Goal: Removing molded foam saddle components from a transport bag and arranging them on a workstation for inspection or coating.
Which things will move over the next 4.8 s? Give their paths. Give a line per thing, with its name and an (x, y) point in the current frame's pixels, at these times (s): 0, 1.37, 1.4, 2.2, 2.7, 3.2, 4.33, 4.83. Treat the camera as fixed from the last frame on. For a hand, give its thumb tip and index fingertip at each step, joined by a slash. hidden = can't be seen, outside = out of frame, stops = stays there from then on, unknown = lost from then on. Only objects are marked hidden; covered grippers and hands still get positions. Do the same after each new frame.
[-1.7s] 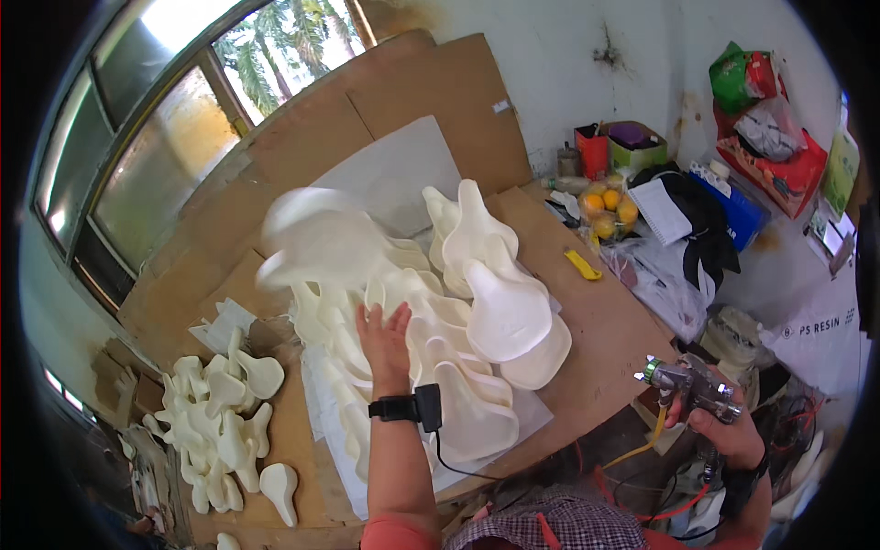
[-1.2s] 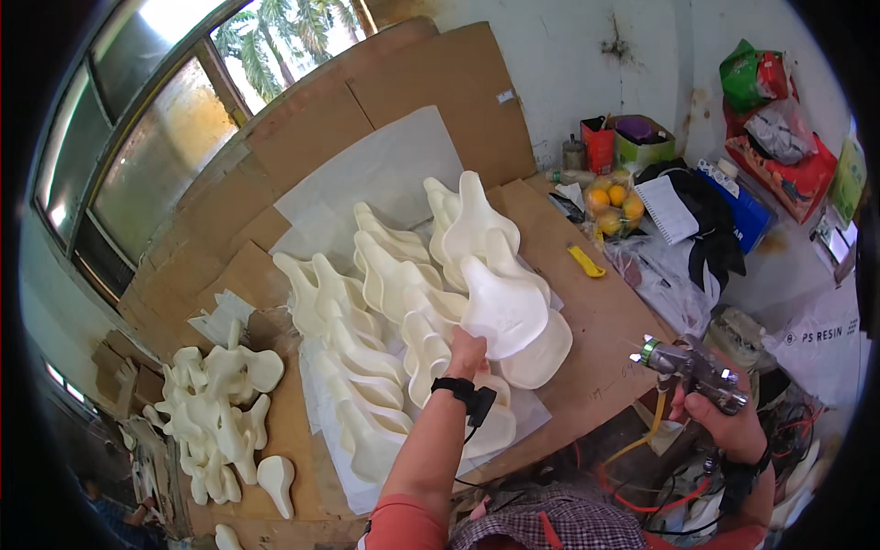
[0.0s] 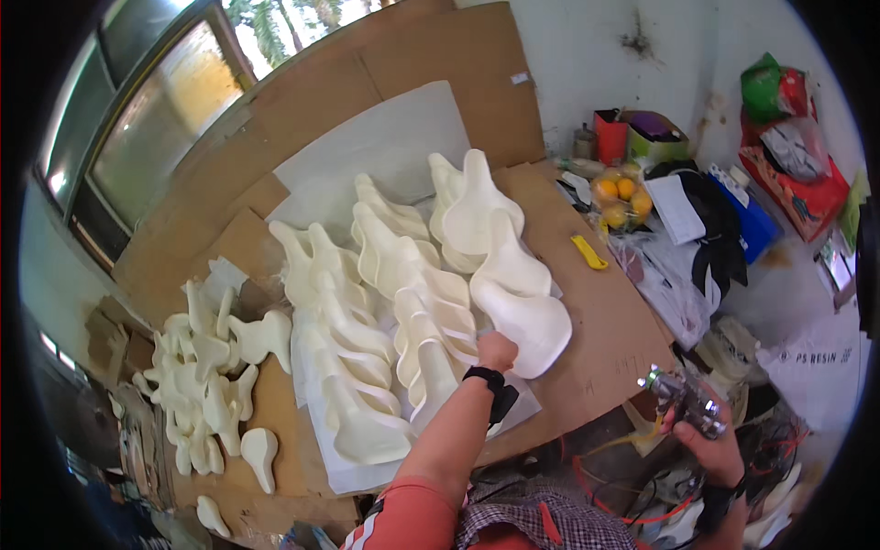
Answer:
metal spray gun: (686, 400) (464, 534) (471, 534) (453, 496) (435, 458) (410, 436) (382, 404) (389, 343)
white foam saddle: (366, 426) (353, 435) (357, 432) (340, 394) (344, 367) (163, 304) hidden hidden
white foam saddle: hidden hidden hidden hidden hidden (374, 336) (372, 316) hidden
left hand: (516, 344)/(515, 342) (373, 431)/(367, 415) (374, 429)/(370, 414) (352, 400)/(352, 391) (362, 380)/(361, 372) (307, 347)/(307, 338) (350, 331)/(347, 322) (335, 308)/(332, 302)
right hand: (680, 427)/(683, 383) outside/(467, 511) outside/(469, 512) (441, 519)/(451, 479) (422, 485)/(433, 440) (391, 464)/(413, 421) (369, 423)/(385, 390) (370, 363)/(396, 332)

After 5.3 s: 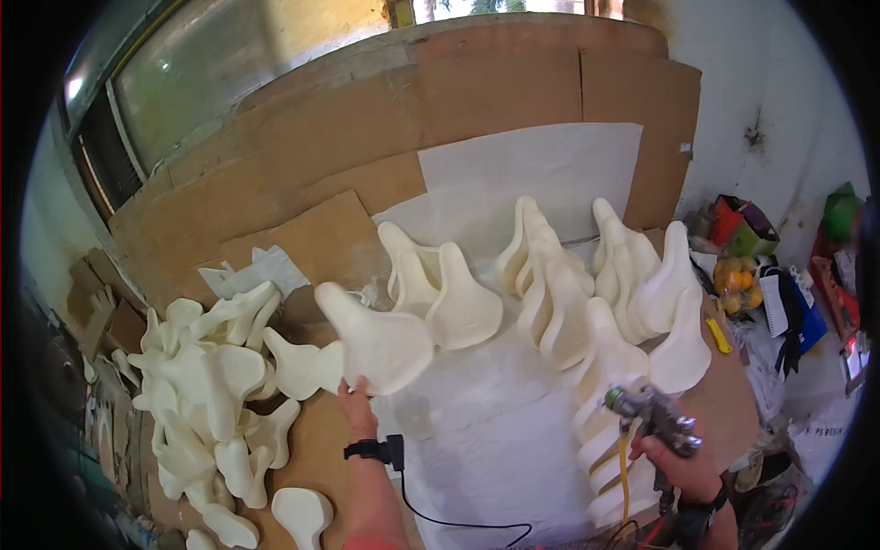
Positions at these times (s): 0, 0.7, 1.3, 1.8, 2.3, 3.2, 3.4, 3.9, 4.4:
metal spray gun: (656, 417) (619, 425) (590, 414) (581, 387) (577, 386) (551, 433) (555, 432) (550, 429) (579, 489)
white foam saddle: hidden hidden (418, 318) (389, 332) (405, 311) (437, 313) (445, 297) (446, 376) hidden
white foam saddle: hidden hidden (394, 260) (394, 260) (394, 260) (394, 260) (394, 260) (398, 309) hidden
left hand: (369, 379)/(360, 371) (417, 320)/(411, 311) (380, 339)/(365, 319) (371, 360)/(359, 348) (383, 334)/(377, 323) (401, 321)/(395, 307) (414, 302)/(407, 290) (409, 363)/(405, 347) (231, 450)/(232, 437)
right hand: (642, 445)/(645, 403) (609, 450)/(612, 415) (584, 437)/(590, 391) (569, 417)/(576, 372) (565, 407)/(576, 370) (543, 457)/(542, 422) (547, 452)/(546, 423) (542, 449)/(542, 420) (580, 512)/(569, 481)

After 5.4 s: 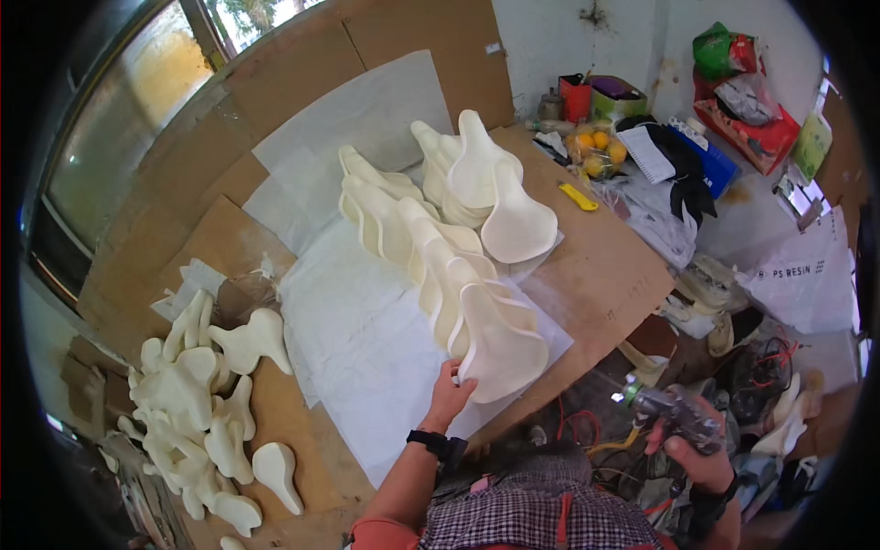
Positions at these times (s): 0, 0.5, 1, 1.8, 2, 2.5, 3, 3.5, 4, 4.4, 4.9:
metal spray gun: (674, 412) (667, 389) (679, 372) (655, 398) (647, 390) (626, 373) (586, 310) (612, 343) (646, 324) (639, 269) (701, 268)
white foam saddle: (500, 351) (363, 343) hidden hidden hidden hidden hidden hidden hidden hidden hidden
white foam saddle: hidden (507, 320) (499, 318) (504, 345) (396, 380) hidden hidden hidden hidden hidden hidden
white foam saddle: hidden hidden hidden hidden (465, 304) (456, 319) (190, 230) hidden hidden hidden hidden
white foam saddle: hidden hidden hidden hidden hidden hidden (449, 276) (449, 276) (455, 274) (338, 271) hidden
left hand: (474, 380)/(460, 357) (360, 391)/(347, 371) (460, 340)/(447, 324) (475, 374)/(463, 355) (394, 402)/(373, 383) (440, 349)/(432, 326) (188, 324)/(192, 313) (373, 389)/(367, 386) (442, 304)/(431, 298) (338, 316)/(329, 313) (423, 274)/(403, 262)
right hand: (664, 446)/(666, 397) (666, 419)/(659, 376) (678, 399)/(673, 359) (652, 422)/(650, 381) (640, 421)/(638, 376) (622, 396)/(620, 361) (591, 328)/(583, 320) (607, 369)/(597, 329) (646, 351)/(636, 308) (635, 301)/(625, 263) (697, 293)/(694, 258)

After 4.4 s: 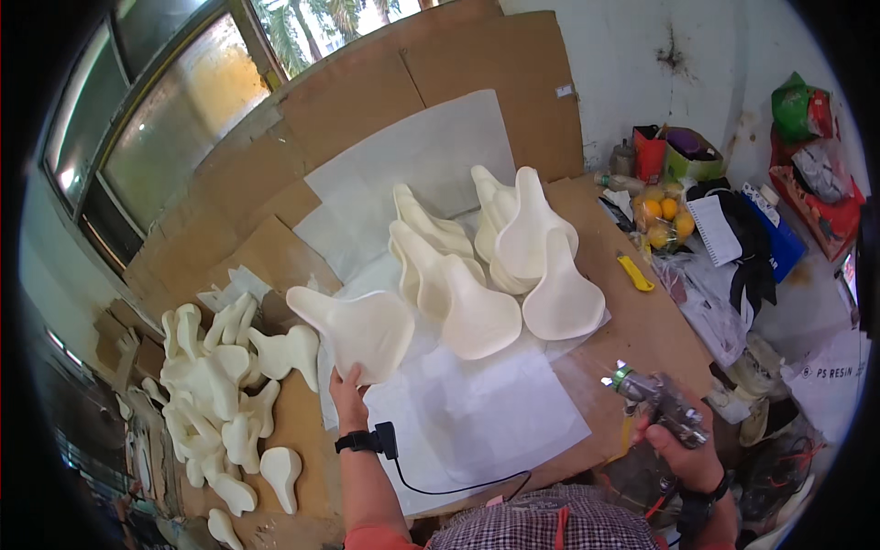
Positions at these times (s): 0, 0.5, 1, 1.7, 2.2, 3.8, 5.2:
metal spray gun: (661, 403) (728, 415) (708, 395) (661, 389) (691, 365) (625, 374) (639, 354)
white foam saddle: (562, 300) (562, 300) (562, 300) (382, 282) hidden hidden hidden
white foam saddle: (529, 231) (529, 231) (529, 231) (529, 231) (529, 231) (303, 196) hidden
left hand: (360, 363)/(354, 356) (457, 333)/(440, 315) (453, 353)/(451, 329) (366, 330)/(357, 308) (484, 255)/(467, 241) (320, 262)/(320, 256) (514, 276)/(509, 268)
right hand: (644, 439)/(650, 390) (709, 449)/(726, 397) (691, 421)/(702, 381) (649, 411)/(655, 378) (677, 388)/(682, 351) (619, 400)/(620, 362) (631, 371)/(635, 353)

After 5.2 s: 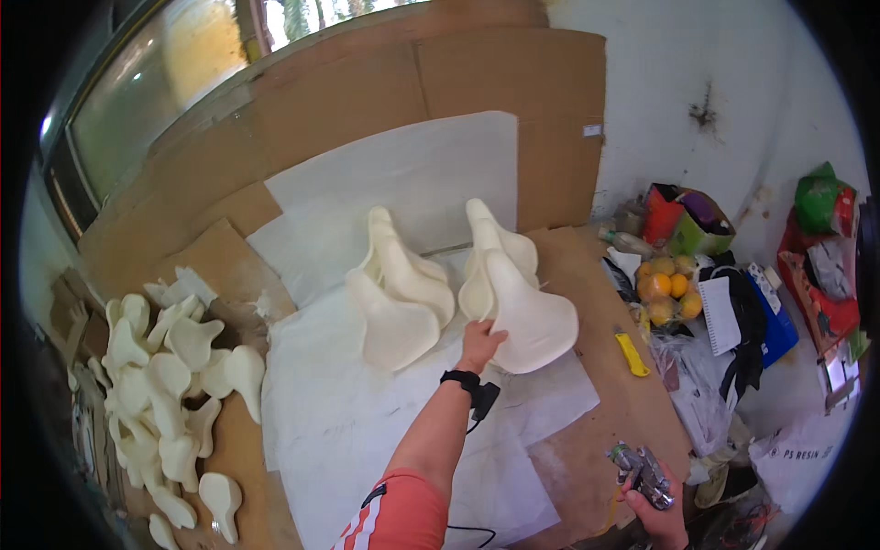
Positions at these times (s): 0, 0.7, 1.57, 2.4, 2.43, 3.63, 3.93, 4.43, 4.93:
metal spray gun: (642, 474) (563, 471) (677, 427) (680, 398) (677, 398) (575, 432) (600, 420) (603, 391) (568, 411)
white foam saddle: (395, 327) (395, 327) (395, 327) (409, 287) (409, 284) hidden hidden hidden hidden
white foam saddle: (506, 247) (506, 247) (506, 247) (506, 247) (506, 247) (102, 257) hidden hidden hidden
white foam saddle: hidden hidden hidden hidden hidden (422, 295) (422, 295) (352, 310) hidden
white foam saddle: hidden hidden hidden hidden hidden hidden hidden (424, 276) (434, 292)
left hand: (505, 337)/(501, 325) (234, 408)/(239, 398) (458, 315)/(458, 303) (389, 310)/(384, 294) (387, 307)/(382, 291) (197, 359)/(184, 356) (366, 356)/(353, 346) (341, 348)/(331, 338) (402, 295)/(384, 279)
right hand: (631, 493)/(638, 469) (561, 494)/(574, 439) (665, 451)/(674, 414) (672, 413)/(679, 372) (671, 412)/(678, 370) (569, 460)/(576, 416) (573, 452)/(591, 397) (570, 418)/(582, 364) (552, 432)/(559, 395)

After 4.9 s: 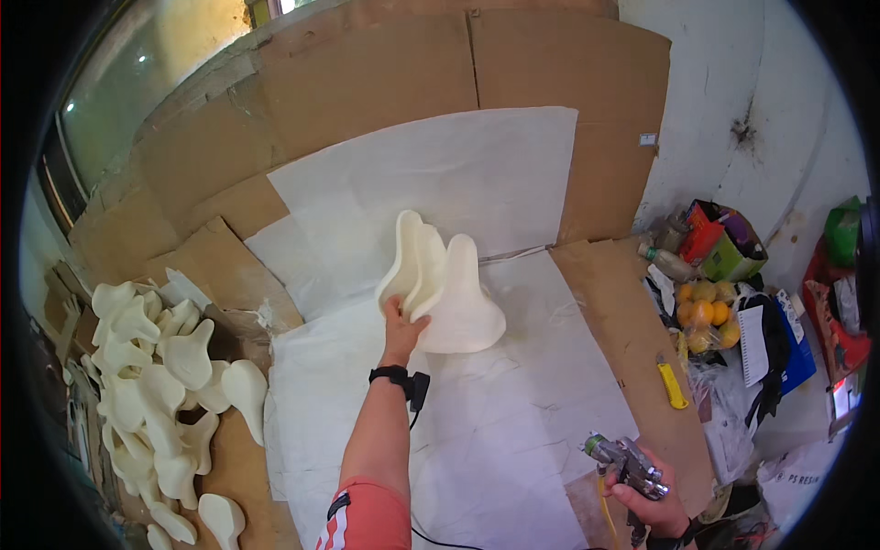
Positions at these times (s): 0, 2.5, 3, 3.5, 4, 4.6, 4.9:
right hand: (613, 491)/(620, 449) (538, 491)/(531, 464) (521, 473)/(509, 449) outside outside outside outside

